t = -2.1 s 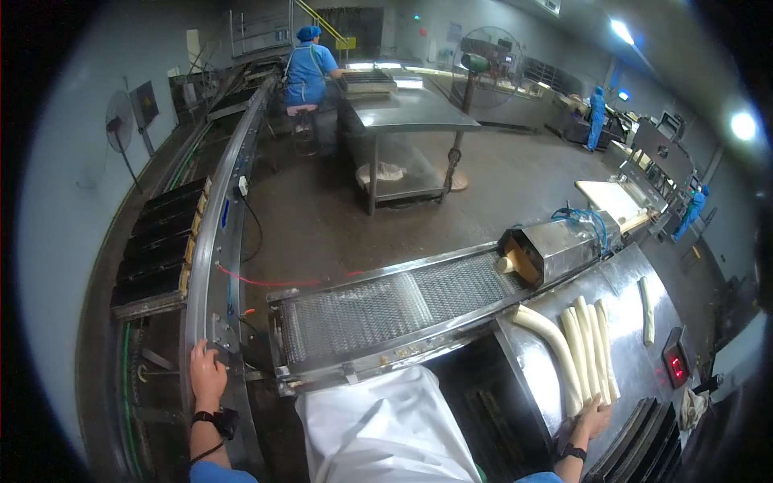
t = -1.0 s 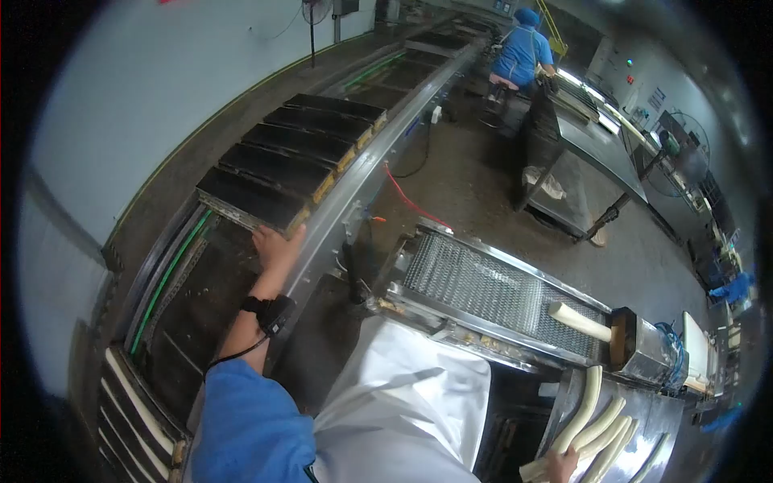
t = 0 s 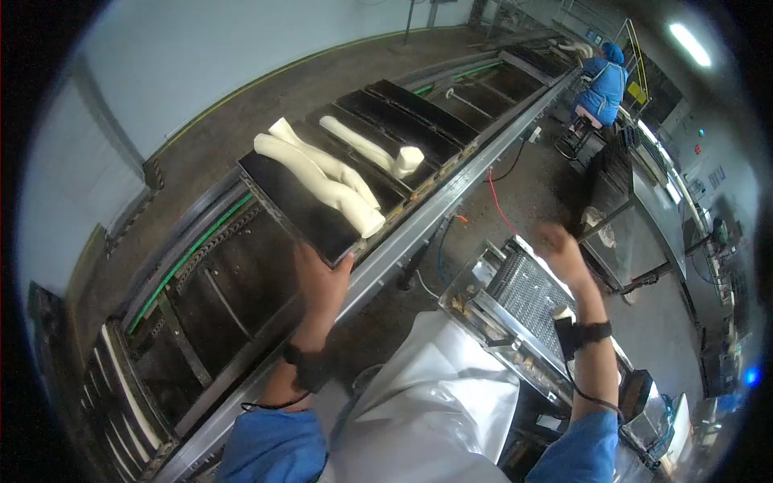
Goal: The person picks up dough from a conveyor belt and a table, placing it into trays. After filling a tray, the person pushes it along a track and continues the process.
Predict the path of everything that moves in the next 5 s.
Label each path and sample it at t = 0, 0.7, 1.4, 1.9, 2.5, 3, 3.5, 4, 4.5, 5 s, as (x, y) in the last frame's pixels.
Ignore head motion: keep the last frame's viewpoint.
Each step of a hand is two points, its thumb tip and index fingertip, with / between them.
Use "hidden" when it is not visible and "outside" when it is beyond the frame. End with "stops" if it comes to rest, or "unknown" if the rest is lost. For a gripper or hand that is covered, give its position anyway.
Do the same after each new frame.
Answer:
black five-slot baking tray: (356, 163) (373, 160) (384, 151) (396, 148) (412, 136) (404, 139) (431, 132) (441, 123) (498, 110) hidden
bunch of three dough logs: (332, 173) (332, 173) (332, 173) (338, 171) (359, 155) (359, 155) (359, 155) (359, 155) (359, 155) hidden
dough log: (564, 318) (589, 263) (415, 122) (415, 122) (415, 122) (415, 122) (415, 122) (415, 122) (415, 122) hidden
dough log: hidden hidden (623, 378) (636, 344) (631, 224) (443, 103) (443, 103) (443, 103) (443, 103) hidden
dough log: hidden hidden hidden hidden hidden hidden hidden (659, 222) (661, 236) (669, 317)
left hand: (348, 254)/(308, 231) (359, 256)/(318, 232) (360, 240)/(317, 209) (351, 192)/(339, 197) (366, 160)/(349, 154) (366, 141)/(357, 153) (472, 118)/(458, 124) (469, 97)/(449, 105) (510, 118)/(500, 107) (585, 168)/(585, 162)
right hand: (538, 257)/(544, 231) (592, 255)/(596, 253) (585, 327)/(596, 303) (607, 336)/(610, 317) (647, 217)/(649, 214) (644, 150)/(632, 129) (623, 178)/(619, 169) (620, 195)/(618, 190) (631, 226)/(632, 220) (688, 352)/(688, 355)

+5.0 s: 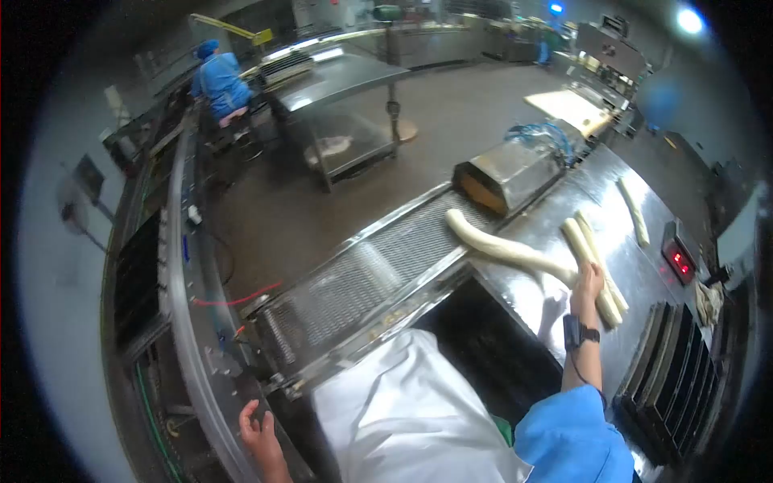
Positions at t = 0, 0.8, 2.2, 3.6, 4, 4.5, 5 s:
dough log: (513, 251) (549, 269) hidden hidden hidden hidden hidden
pair of dough logs: (594, 268) (571, 263) (115, 471) hidden hidden hidden hidden
black five-slot baking tray: (141, 280) (141, 280) (141, 280) outside outside outside outside
dough log: hidden (435, 218) (435, 218) outside hidden hidden hidden
dough log: hidden hidden hidden hidden (440, 225) (319, 249) (125, 463)
left hand: (265, 417)/(254, 407) (461, 330)/(455, 310) (107, 468)/(106, 447) outside/(158, 482) outside (189, 482)/outside (181, 480)/outside
right hand: (582, 264)/(585, 263) (561, 304)/(580, 270) (99, 417)/(68, 391) (134, 405)/(89, 329) (416, 250)/(401, 228) (301, 234)/(300, 211) (163, 324)/(139, 271)

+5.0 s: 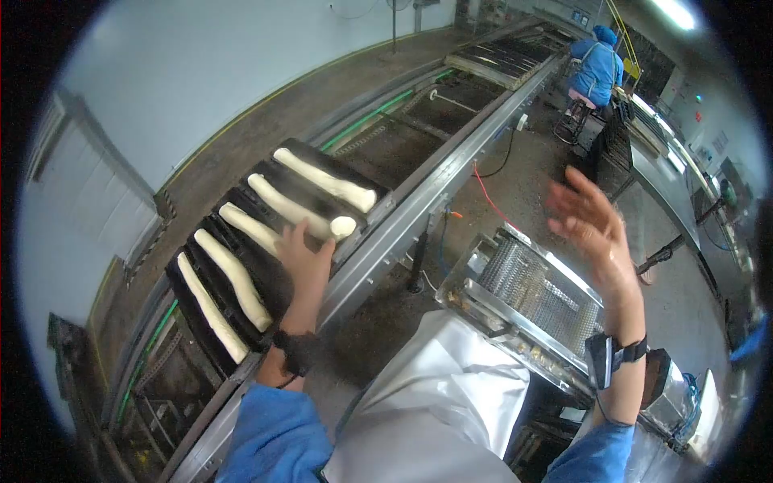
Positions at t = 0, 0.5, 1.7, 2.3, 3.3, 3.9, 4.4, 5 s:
black five-slot baking tray: (272, 248) (258, 261) hidden hidden hidden hidden hidden hidden
dough log: hidden (651, 363) (651, 363) (633, 346) outside outside outside (610, 466)
dough log: hidden hidden hidden hidden (682, 379) (682, 379) (671, 366) (619, 477)
left hand: (326, 244)/(302, 226) (305, 251)/(305, 224) (449, 231)/(452, 214) (441, 227)/(446, 211) (433, 223)/(441, 210) (433, 222)/(440, 210) stops
right hand: (568, 225)/(569, 175) (606, 381)/(622, 371) (607, 421)/(622, 427) (590, 326)/(599, 313) (587, 479)/(595, 480) (614, 382)/(630, 380) (591, 343)/(598, 334) outside

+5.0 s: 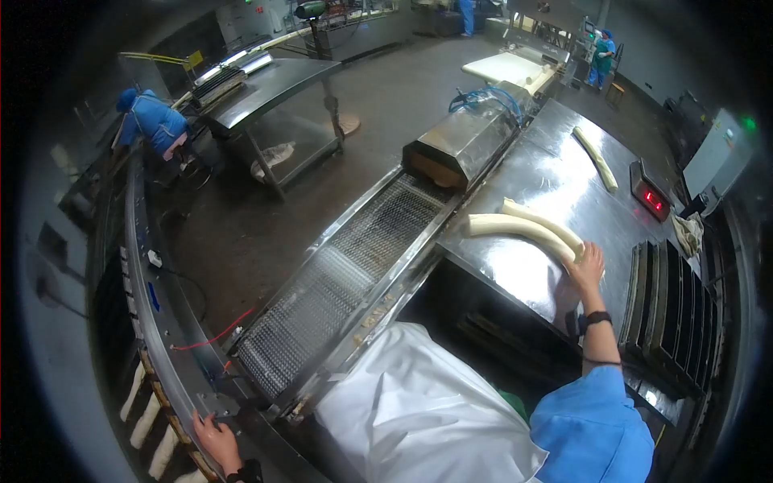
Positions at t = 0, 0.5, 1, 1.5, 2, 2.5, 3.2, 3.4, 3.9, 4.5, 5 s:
dough log: (529, 231) (506, 236) (502, 243) (471, 250) (105, 337) (156, 457) stops
dough log: (547, 226) (518, 227) (512, 233) (474, 226) (101, 321) (143, 435) (143, 435) (143, 435) (143, 435) (172, 459) (149, 439)
dough log: hidden (428, 203) (428, 203) (428, 203) (428, 203) (317, 246) (162, 298) (120, 335) (145, 416) stops
dough log: hidden hidden hidden hidden hidden hidden hidden hidden (329, 219) (325, 216) (288, 245)
left hand: (218, 428)/(211, 420) (217, 429)/(210, 421) (210, 422)/(205, 413) (202, 390)/(200, 383) (199, 389)/(199, 384) (201, 376)/(201, 372) (212, 375)/(212, 372) (209, 373)/(209, 370) (179, 385)/(172, 376) (190, 457)/(195, 468) (190, 436)/(187, 461)
right hand: (569, 256)/(588, 244) (529, 268)/(541, 240) (543, 295)/(548, 256) (492, 273)/(489, 264) (86, 281)/(98, 290) (288, 289)/(285, 272) (157, 272)/(158, 256) (100, 321)/(97, 292) (294, 259)/(275, 241) (318, 234)/(313, 225) (289, 261)/(282, 252)

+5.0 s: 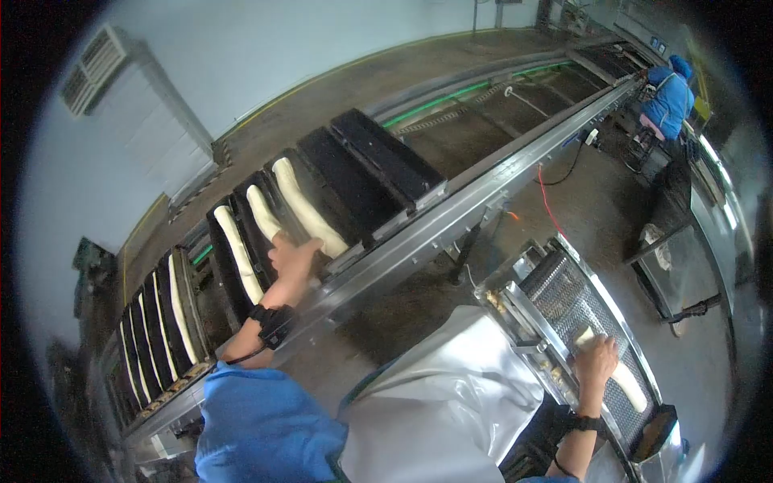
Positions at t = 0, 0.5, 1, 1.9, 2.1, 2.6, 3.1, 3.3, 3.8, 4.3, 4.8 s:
black five-slot baking tray: (324, 203) (338, 193) (335, 193) (336, 191) (340, 187) (334, 199) (386, 199) hidden hidden hidden hidden
dough log: (616, 371) (593, 231) (374, 161) (374, 161) (374, 161) (374, 161) hidden hidden hidden hidden hidden
dough log: hidden hidden (613, 443) (639, 326) (438, 149) (418, 167) (418, 167) hidden hidden hidden hidden
left hand: (322, 243)/(279, 234) (353, 217)/(320, 209) (354, 212)/(322, 204) (351, 214)/(320, 204) (352, 210)/(321, 201) (335, 221)/(305, 193) (484, 262)/(509, 255) (491, 254)/(511, 239) (495, 252)/(510, 236) stops
right hand: (593, 349)/(602, 338) (680, 273)/(683, 212) (587, 379)/(606, 353) (737, 349)/(733, 296) (687, 362)/(702, 222) (607, 432)/(627, 429) outside outside (616, 458)/(626, 467) (616, 406)/(630, 393) (606, 478)/(614, 479)

